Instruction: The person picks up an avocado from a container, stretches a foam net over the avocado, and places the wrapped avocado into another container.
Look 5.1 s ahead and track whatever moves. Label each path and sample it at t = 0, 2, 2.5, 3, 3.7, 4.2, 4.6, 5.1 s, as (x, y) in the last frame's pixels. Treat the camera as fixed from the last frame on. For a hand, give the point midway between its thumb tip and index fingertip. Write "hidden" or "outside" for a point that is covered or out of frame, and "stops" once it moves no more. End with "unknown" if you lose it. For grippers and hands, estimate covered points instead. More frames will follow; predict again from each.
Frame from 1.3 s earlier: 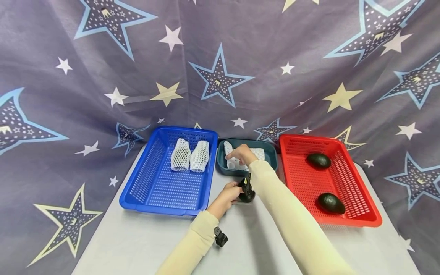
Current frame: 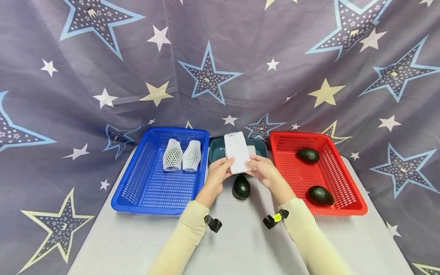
white foam net sleeve: (237, 152) (251, 172) (248, 170) (244, 171) (244, 182) stops
left hand: (228, 158) (234, 166) (236, 168) (233, 165) (231, 176) (229, 176) (228, 178) (228, 180)

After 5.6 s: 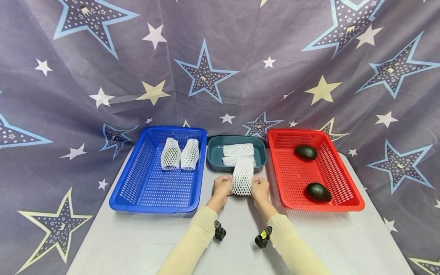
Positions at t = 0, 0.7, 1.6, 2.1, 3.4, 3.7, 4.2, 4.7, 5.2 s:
dark green avocado: (241, 185) (241, 185) (241, 189) (242, 188) (244, 178) (244, 178) (246, 172) (243, 169) (243, 164)
white foam net sleeve: (243, 177) (242, 177) (242, 183) (244, 183) (244, 174) (245, 174) (245, 169) (243, 166) (243, 162)
left hand: (227, 178) (228, 174) (234, 170) (234, 170) (232, 174) (231, 173) (231, 165) stops
right hand: (246, 180) (243, 176) (244, 179) (242, 180) (245, 178) (245, 178) (245, 170) (246, 164) (243, 164)

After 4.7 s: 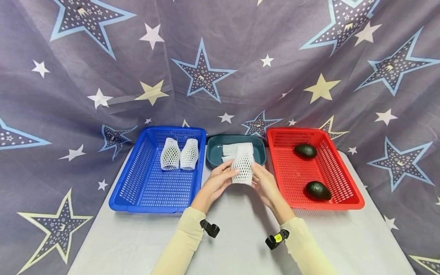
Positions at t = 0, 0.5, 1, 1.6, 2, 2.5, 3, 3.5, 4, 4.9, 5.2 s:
dark green avocado: (242, 168) (242, 163) (241, 162) (236, 159) (230, 154) (213, 145) (196, 138) (177, 131) (158, 136) (154, 151) (155, 152)
white foam net sleeve: (243, 165) (242, 161) (241, 160) (236, 157) (230, 153) (213, 143) (196, 135) (177, 128) (158, 134) (155, 149) (156, 150)
left hand: (230, 165) (231, 163) (229, 162) (225, 159) (219, 154) (207, 145) (190, 137) (170, 130) (152, 134) (147, 150) (148, 153)
right hand: (245, 163) (242, 164) (242, 162) (239, 159) (233, 153) (220, 148) (201, 163) (193, 179) stops

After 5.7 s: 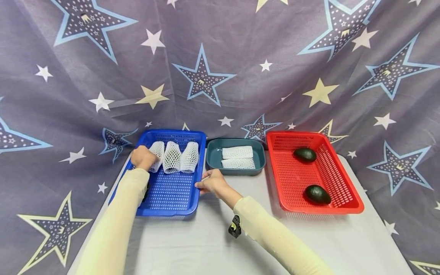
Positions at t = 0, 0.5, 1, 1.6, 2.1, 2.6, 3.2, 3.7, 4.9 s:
left hand: (147, 158) (147, 158) (147, 158) (168, 144) (220, 145) (266, 170) (273, 180) stops
right hand: (193, 182) (194, 182) (194, 183) (198, 172) (241, 141) (272, 148) (291, 170) (299, 185) (305, 193)

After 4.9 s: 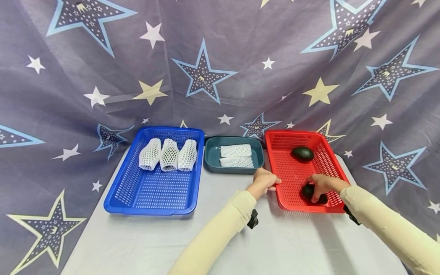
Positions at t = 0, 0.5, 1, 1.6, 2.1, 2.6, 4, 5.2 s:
dark green avocado: (313, 194) (307, 180) (294, 147) (267, 144) (254, 148) (246, 152) (241, 178) (239, 186)
left hand: (272, 180) (272, 180) (272, 178) (250, 146) (240, 144) (235, 148) (231, 174) (229, 183)
right hand: (304, 192) (297, 179) (287, 145) (262, 142) (250, 146) (248, 149) (240, 174) (238, 185)

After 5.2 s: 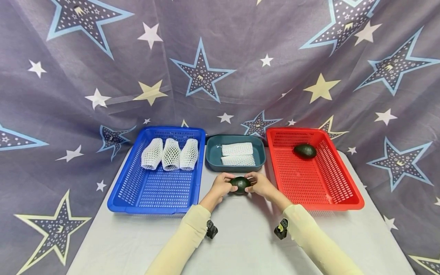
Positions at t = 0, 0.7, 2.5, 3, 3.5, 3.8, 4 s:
dark green avocado: (239, 185) (240, 187) hidden (241, 204) (240, 199) stops
white foam net sleeve: (237, 149) (237, 149) (239, 139) (244, 145) stops
right hand: (239, 183) (239, 157) (246, 145) (252, 151) (252, 154) (251, 155) (251, 157)

